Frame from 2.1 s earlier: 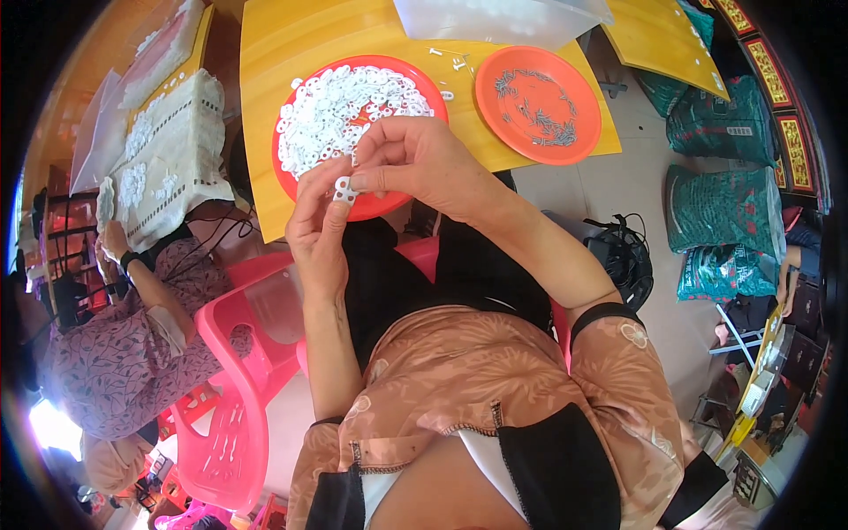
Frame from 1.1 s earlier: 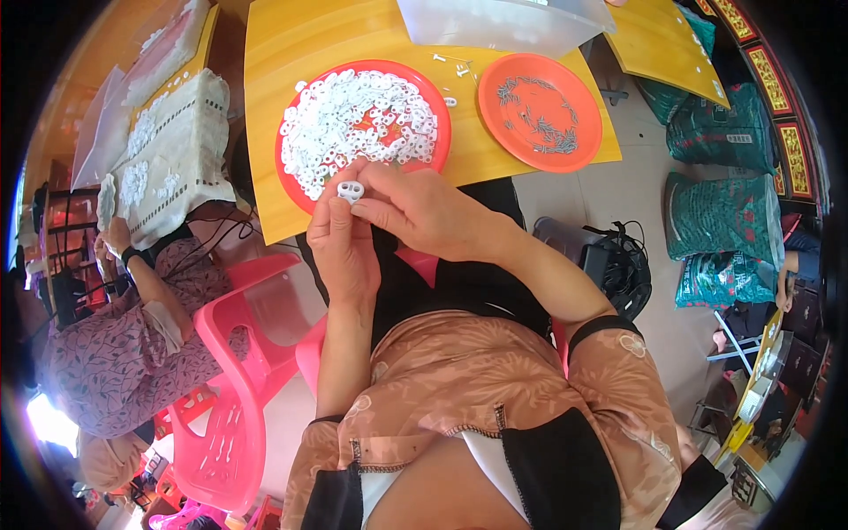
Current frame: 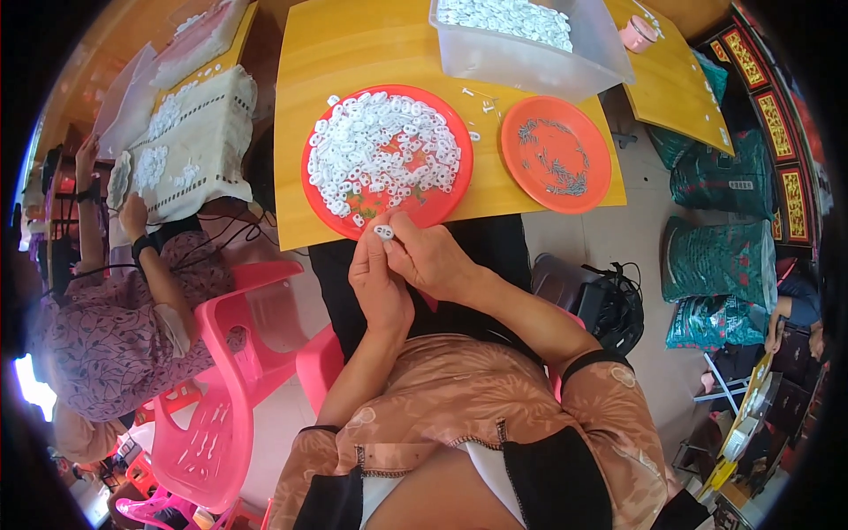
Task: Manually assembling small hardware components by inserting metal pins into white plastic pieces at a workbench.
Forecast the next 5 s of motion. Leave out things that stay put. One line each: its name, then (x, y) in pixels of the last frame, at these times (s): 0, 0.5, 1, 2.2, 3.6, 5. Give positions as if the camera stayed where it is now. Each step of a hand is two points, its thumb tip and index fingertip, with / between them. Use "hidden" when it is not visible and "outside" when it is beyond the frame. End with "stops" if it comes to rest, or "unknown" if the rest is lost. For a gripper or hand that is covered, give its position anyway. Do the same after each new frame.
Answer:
white two-hole plastic piece: (383, 232) (382, 290) (385, 317) (390, 280) (380, 257) hidden
small white plastic piece: (333, 101) (333, 101) (332, 100) (79, 131) hidden hidden
left hand: (372, 234)/(389, 214) (312, 249)/(320, 239) (329, 104)/(340, 96) (104, 114)/(87, 120) (385, 263)/(389, 238) (422, 335)/(428, 316)
right hand: (388, 244)/(397, 233) (387, 293)/(399, 296) (390, 324)/(407, 321) (392, 282)/(401, 290) (400, 254)/(397, 283) (465, 108)/(441, 118)

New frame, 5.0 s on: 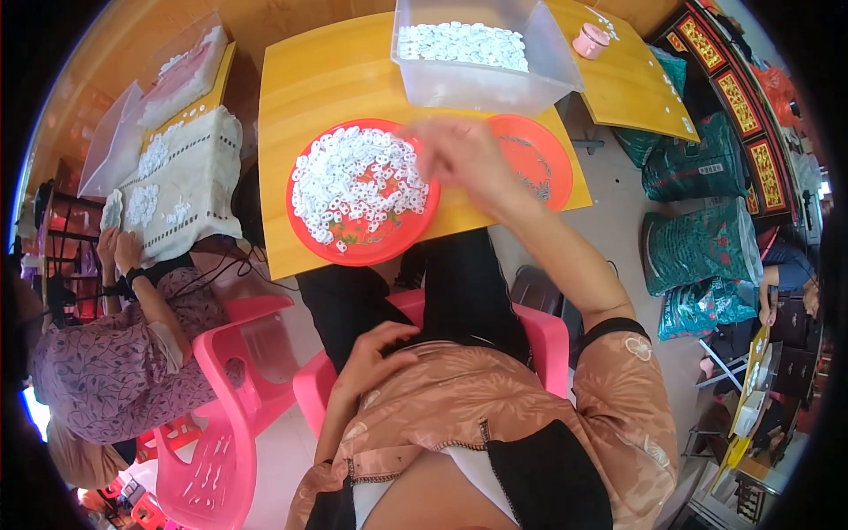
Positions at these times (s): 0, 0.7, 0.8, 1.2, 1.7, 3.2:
left hand: (409, 350)/(414, 332) (412, 319)/(412, 311) (398, 300)/(396, 292) (314, 231)/(292, 220) stops
right hand: (425, 134)/(406, 145) (378, 195)/(375, 176) (371, 194)/(365, 178) (381, 148)/(376, 140) (409, 161)/(408, 158) (418, 177)/(421, 175)

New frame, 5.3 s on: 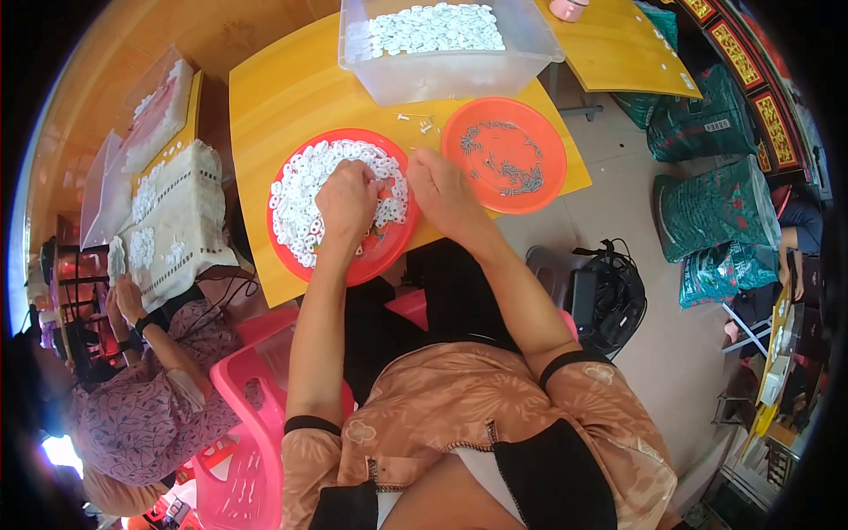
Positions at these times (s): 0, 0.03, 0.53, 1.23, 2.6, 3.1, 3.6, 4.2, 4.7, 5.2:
small white plastic insert: hidden hidden (364, 189) (357, 228) hidden (343, 238) (351, 238) (348, 236) (349, 249) (301, 257)
left hand: (381, 181)/(370, 178) (380, 181)/(369, 179) (368, 199)/(362, 197) (359, 236)/(352, 221) unknown
right hand: (418, 166)/(423, 173) (417, 170)/(422, 177) (400, 198)/(396, 203) (378, 239)/(378, 236) (370, 240)/(366, 234) (369, 241)/(366, 235) (372, 240)/(370, 233) (371, 236)/(366, 233) (366, 249)/(366, 250) (355, 215)/(357, 213)

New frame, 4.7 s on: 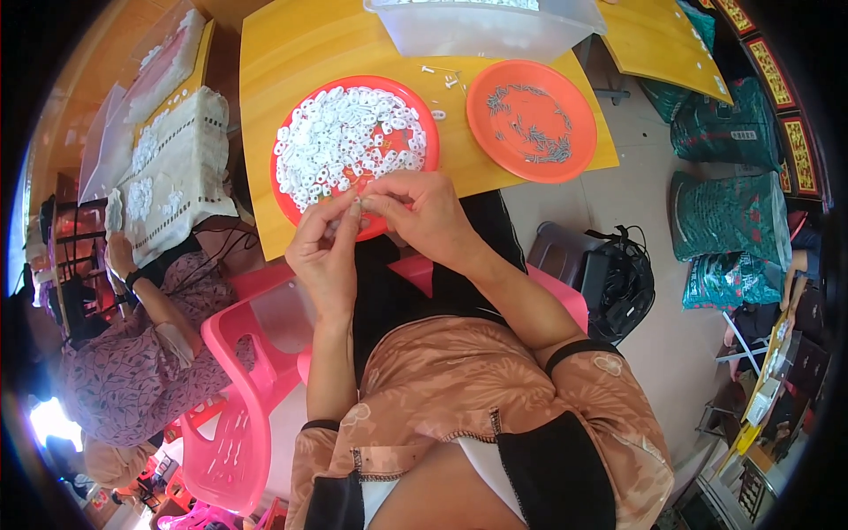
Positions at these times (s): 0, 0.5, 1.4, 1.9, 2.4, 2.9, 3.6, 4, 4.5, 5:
small white plastic insert: (356, 200) (303, 207) (309, 217) (314, 218) (328, 223) (334, 230) (325, 222) (334, 224) hidden hidden
white two-hole plastic piece: hidden (355, 168) (320, 202) (323, 205) (327, 216) (337, 223) (327, 213) (335, 216) (341, 219) (350, 223)
left hand: (358, 207)/(355, 193) (306, 214)/(302, 200) (311, 223)/(306, 209) (317, 223)/(311, 210) (326, 229)/(320, 217) (339, 228)/(346, 200) (317, 225)/(329, 192) (321, 223)/(341, 190) (329, 222)/(348, 192) (335, 224)/(358, 200)
right hand: (375, 200)/(375, 202) (366, 165)/(368, 163) (327, 200)/(331, 204) (333, 204)/(336, 209) (340, 218)/(344, 221) (350, 223)/(355, 229) (338, 231)/(338, 204) (347, 228)/(351, 211) (349, 233)/(357, 215) (352, 238)/(361, 217)

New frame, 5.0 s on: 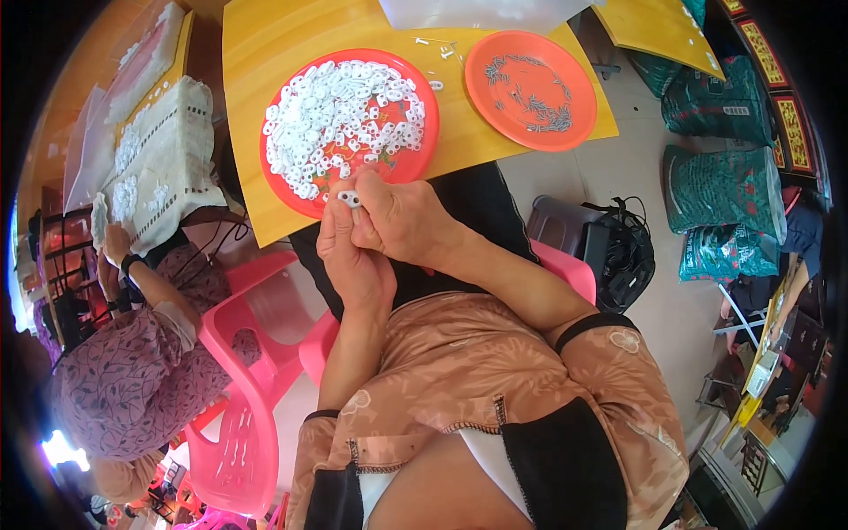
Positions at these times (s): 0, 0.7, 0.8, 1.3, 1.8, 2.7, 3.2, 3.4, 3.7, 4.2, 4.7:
white two-hole plastic piece: (348, 199) (332, 228) (343, 229) hidden hidden hidden hidden hidden hidden hidden hidden
orange plate of metal pins: (530, 90) (530, 90) (530, 90) (530, 90) (530, 90) (530, 90) (530, 90) (529, 90) (528, 92) (532, 94) (509, 90)
left hand: (333, 201)/(356, 175) (336, 229)/(337, 204) (338, 229)/(335, 205) (317, 207)/(291, 193) (325, 212)/(289, 193) (325, 219)/(290, 196) (323, 215)/(307, 201) (317, 216)/(311, 206) (308, 216)/(306, 209) stops
right hand: (351, 214)/(360, 192) (349, 224)/(359, 246) (355, 226)/(362, 246) (442, 1)/(428, 6) (379, 68)/(374, 66) (342, 184)/(326, 169) (392, 89)/(385, 82) (539, 53)/(540, 44) (580, 80)/(591, 78) (584, 87)/(583, 92) (572, 74)/(573, 79)

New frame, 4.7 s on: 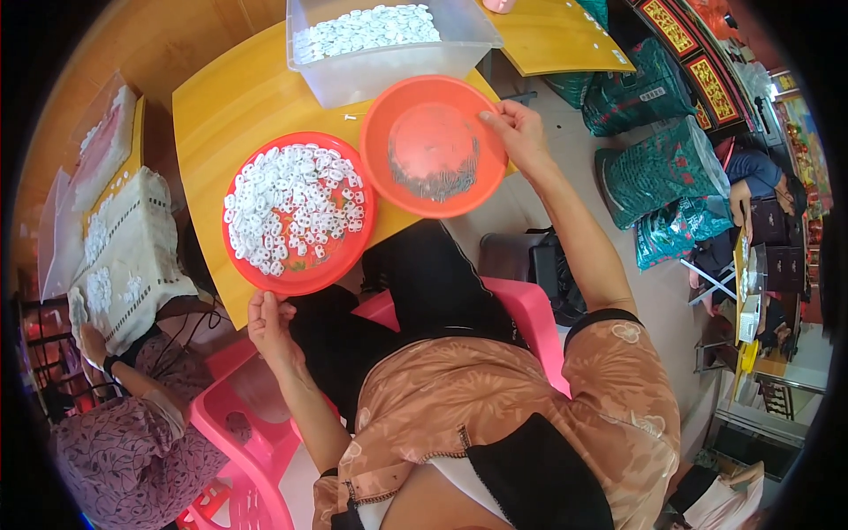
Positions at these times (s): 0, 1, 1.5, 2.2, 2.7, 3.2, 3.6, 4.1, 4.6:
orange plate of metal pins: (433, 146) (450, 137) stops
bunch of small metal pins: hidden (433, 161) (445, 159) (441, 133) (395, 173) (344, 223) (305, 265) (316, 264) (316, 264)
left hand: (270, 293)/(271, 288) (269, 294)/(270, 289) (268, 295)/(269, 290) (269, 297)/(268, 292) (273, 293)/(274, 287) (287, 291)/(278, 284) (282, 290)/(278, 286) unknown
right hand: (486, 116)/(488, 120) (444, 195)/(442, 153) (436, 187)/(449, 169) (443, 126)/(456, 140) (417, 110)/(432, 130) (302, 232)/(312, 232) (290, 248)/(311, 255) (328, 214)/(331, 217) (307, 227)/(311, 226)

